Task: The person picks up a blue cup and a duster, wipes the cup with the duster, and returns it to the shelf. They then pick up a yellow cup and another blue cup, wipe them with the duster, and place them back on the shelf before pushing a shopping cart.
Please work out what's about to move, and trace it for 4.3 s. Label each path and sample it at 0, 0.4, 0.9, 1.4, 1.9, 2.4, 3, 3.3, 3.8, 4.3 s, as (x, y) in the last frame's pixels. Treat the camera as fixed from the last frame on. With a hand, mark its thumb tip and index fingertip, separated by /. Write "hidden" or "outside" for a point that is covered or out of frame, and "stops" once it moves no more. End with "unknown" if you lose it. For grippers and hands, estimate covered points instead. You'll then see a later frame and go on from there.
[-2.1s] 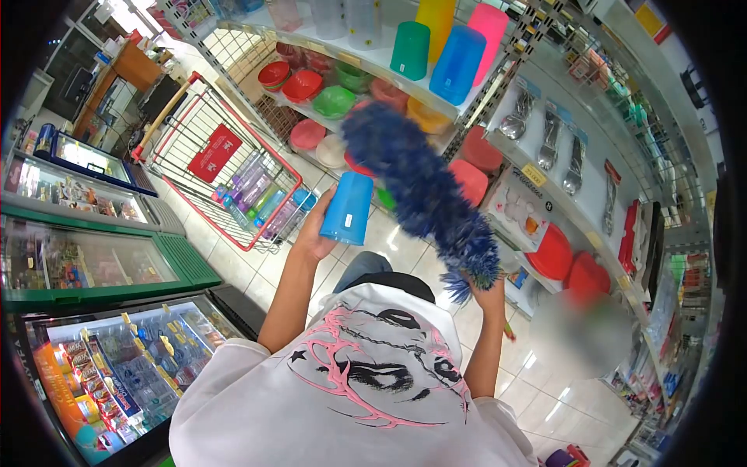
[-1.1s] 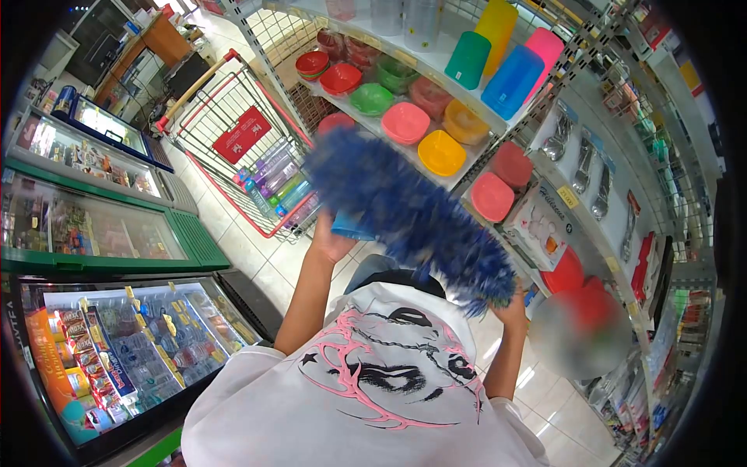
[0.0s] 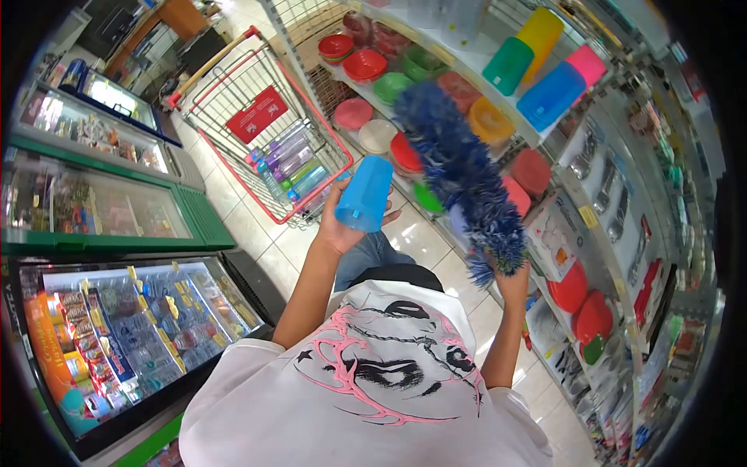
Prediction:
blue fluffy duster: (465, 181) (431, 151) (331, 160) (333, 159) (329, 157) (326, 159) (329, 146) (337, 147) (328, 156) (333, 168)
blue plastic cup: (364, 194) (333, 160) (271, 105) (294, 72) (278, 71) (275, 82) (273, 85) (268, 79) (266, 84) (277, 88)
left hand: (348, 178)/(382, 178) (311, 144)/(340, 144) (271, 95)/(275, 108) (290, 69)/(290, 63) (270, 70)/(282, 56) (260, 67)/(285, 64) (265, 68)/(276, 70) (259, 63)/(273, 64) (256, 68)/(274, 68) (269, 73)/(280, 71)
right hand: (486, 262)/(497, 248) (465, 232)/(479, 215) (397, 228)/(408, 221) (366, 224)/(374, 225) (360, 211)/(371, 210) (350, 212)/(368, 205) (350, 210)/(369, 190) (360, 206)/(373, 192) (352, 209)/(369, 196) (358, 216)/(369, 215)

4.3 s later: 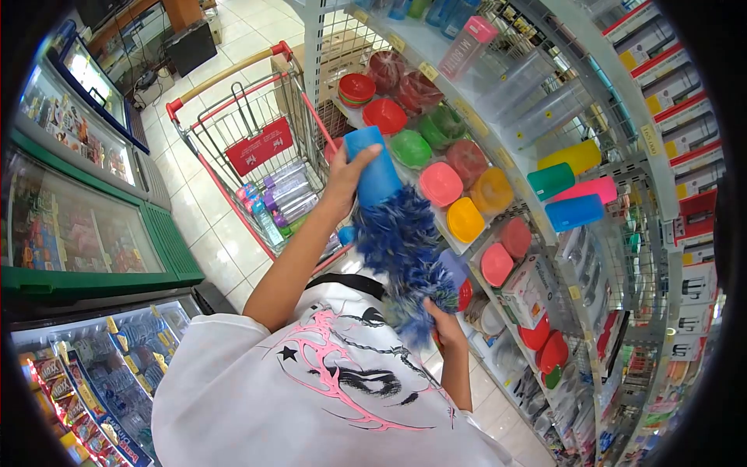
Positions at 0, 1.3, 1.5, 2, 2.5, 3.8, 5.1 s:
blue fluffy duster: (404, 257) (403, 255) (402, 262) (385, 250) (344, 220) (332, 200) (332, 200)
blue plastic cup: (373, 166) (357, 167) (353, 170) (318, 145) (244, 247) (459, 281) (582, 204)
left hand: (377, 148)/(371, 140) (356, 157)/(365, 152) (349, 159)/(363, 150) (305, 139)/(325, 134) (230, 236)/(239, 234) (450, 270)/(458, 247) (441, 257)/(439, 250)
right hand: (420, 301)/(422, 296) (415, 300)/(421, 286) (418, 303)/(422, 292) (417, 300)/(415, 294) (362, 246)/(367, 249) (459, 294)/(472, 274) (583, 219)/(595, 209)

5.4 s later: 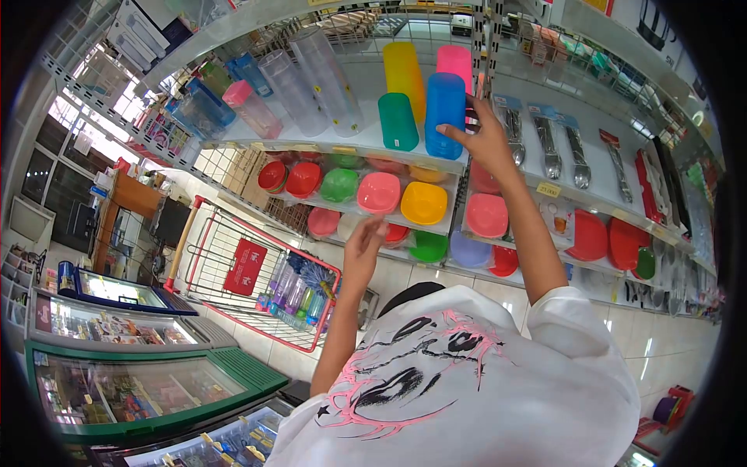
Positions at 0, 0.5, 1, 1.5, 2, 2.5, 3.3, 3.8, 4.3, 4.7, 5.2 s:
blue fluffy duster: (312, 273) (312, 273) (312, 273) (312, 273) (312, 273) (299, 269) (296, 270) (282, 281) stops
blue plastic cup: hidden hidden hidden hidden hidden (301, 293) (293, 300) (263, 322) (248, 346) (231, 359) (258, 368)
blue plastic cup: hidden hidden hidden hidden hidden hidden hidden hidden hidden (271, 330) (294, 286)
left hand: (382, 229)/(382, 218) (432, 156)/(419, 126) (432, 160)/(426, 134) (338, 258)/(339, 249) (305, 315)/(306, 311) (322, 317)/(323, 312) (292, 303)/(289, 297) (251, 322)/(266, 316) (236, 346)/(252, 342) (223, 365)/(236, 360) (247, 379)/(261, 374)
right hand: (442, 129)/(463, 96) (447, 150)/(468, 121) (447, 142)/(471, 115) (423, 111)/(438, 69) (336, 173)/(345, 148) (306, 287)/(315, 277) (317, 284)/(319, 269) (276, 329)/(277, 305) (262, 352)/(260, 329) (270, 343)/(264, 318) (288, 300)/(298, 291)

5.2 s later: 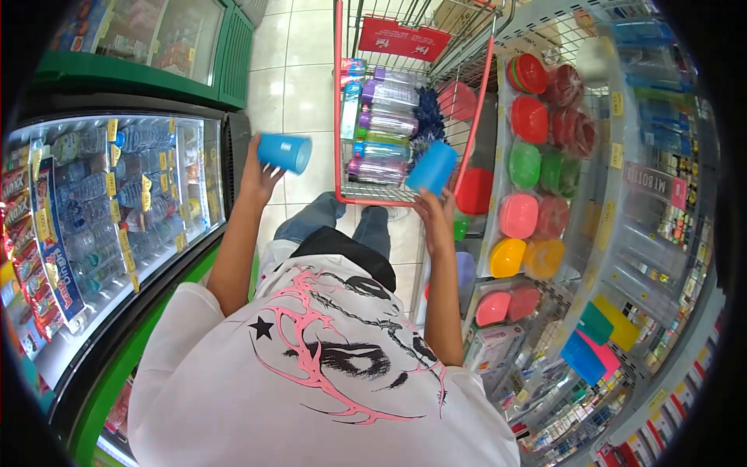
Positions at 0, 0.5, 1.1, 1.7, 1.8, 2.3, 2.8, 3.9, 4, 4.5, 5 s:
blue fluffy duster: (428, 126) (428, 126) (439, 140) (488, 324) (492, 327) (434, 406) (388, 433) (403, 454) (390, 446) (405, 447) (407, 446)
blue plastic cup: (285, 153) (223, 251) (204, 203) (421, 229) (442, 263) (408, 362) hidden (416, 424) (415, 423) stops
blue plastic cup: (432, 169) (371, 147) (379, 140) stops
left hand: (253, 137)/(267, 141) (202, 242)/(210, 246) (178, 190)/(195, 180) (425, 195)/(436, 208) (452, 232)/(456, 243) (422, 344)/(426, 340) (423, 388)/(425, 383) (431, 418)/(430, 415) (432, 415)/(432, 412) (431, 409)/(428, 406) (430, 410)/(427, 408)
right hand: (427, 190)/(432, 184) (375, 151)/(400, 145) (426, 181)/(445, 158) (398, 327)/(433, 316) (404, 330)/(429, 322) (390, 401)/(392, 395) (356, 430)/(365, 425) (368, 442)/(366, 434) (358, 441)/(363, 434) (369, 436)/(367, 431) (366, 435)/(367, 429)

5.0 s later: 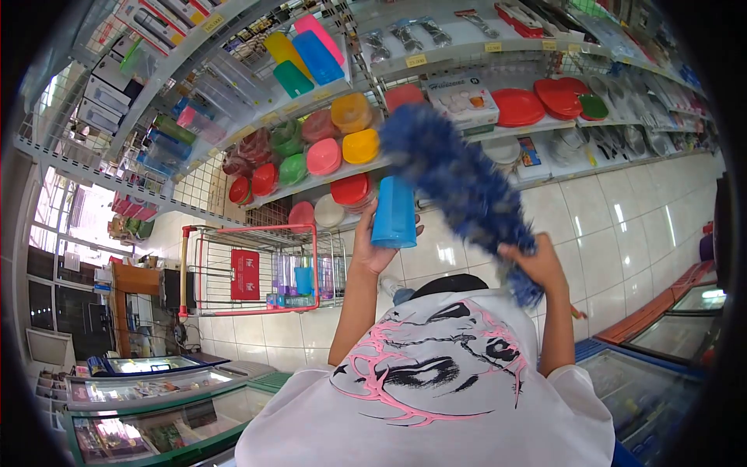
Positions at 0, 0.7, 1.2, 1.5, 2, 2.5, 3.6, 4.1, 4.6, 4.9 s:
blue fluffy duster: (463, 194) (457, 194) (437, 228) (452, 202) (443, 224) (480, 189) (470, 193) (483, 195) (472, 178) (460, 180)
blue plastic cup: (394, 212) (396, 213) (399, 219) (401, 222) (393, 238) (405, 212) (406, 218) (412, 214) (376, 208) (377, 215)
left hand: (371, 203)/(398, 197) (372, 204)/(393, 198) (376, 205)/(399, 200) (376, 201)/(402, 194) (377, 204)/(403, 195) (386, 199)/(415, 196) (383, 208)/(409, 202) (423, 234)/(402, 193) (381, 210)/(364, 187) (378, 221)/(353, 186)
right hand: (499, 254)/(509, 249) (492, 250)/(503, 245) (493, 256)/(503, 249) (499, 258)/(512, 250) (497, 260)/(508, 254) (504, 245)/(515, 247) (506, 242)/(514, 240) (528, 241)/(537, 239) (507, 233)/(515, 236) (495, 235)/(505, 234)

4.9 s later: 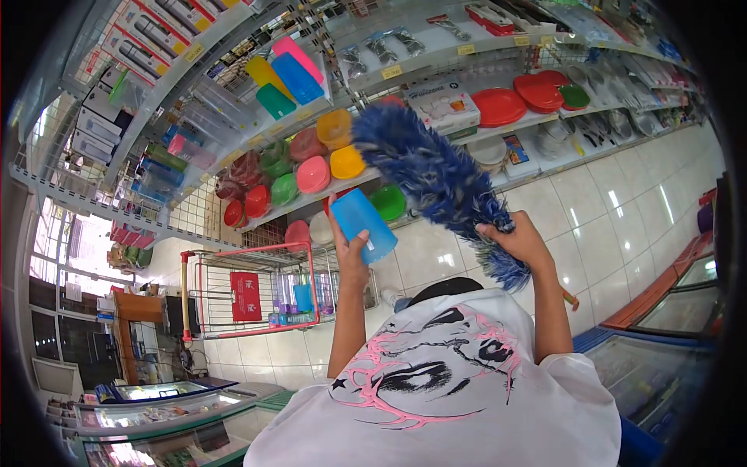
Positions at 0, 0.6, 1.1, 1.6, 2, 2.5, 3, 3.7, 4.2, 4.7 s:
blue fluffy duster: (440, 184) (434, 191) (427, 209) (397, 239) (345, 236) (267, 255) (241, 265) (247, 242) (250, 255) (270, 277)
blue plastic cup: (363, 226) (370, 228) (379, 241) (328, 268) (296, 285) (264, 300) (249, 318) (247, 303) (253, 330) (271, 345)
left hand: (363, 231)/(338, 201) (344, 232)/(370, 212) (349, 236)/(376, 222) (347, 232)/(371, 222) (297, 255)/(316, 237) (252, 307)/(262, 292) (239, 327)/(246, 309) (233, 309)/(244, 292) (242, 336)/(249, 321) (257, 353)/(268, 342)
right hand: (479, 234)/(490, 232) (477, 238)/(489, 237) (476, 257)/(484, 252) (449, 254)/(461, 245) (390, 239)/(406, 227) (291, 251)/(300, 240) (259, 262)/(267, 254) (267, 246)/(274, 237) (258, 256)/(267, 247) (280, 273)/(275, 257)

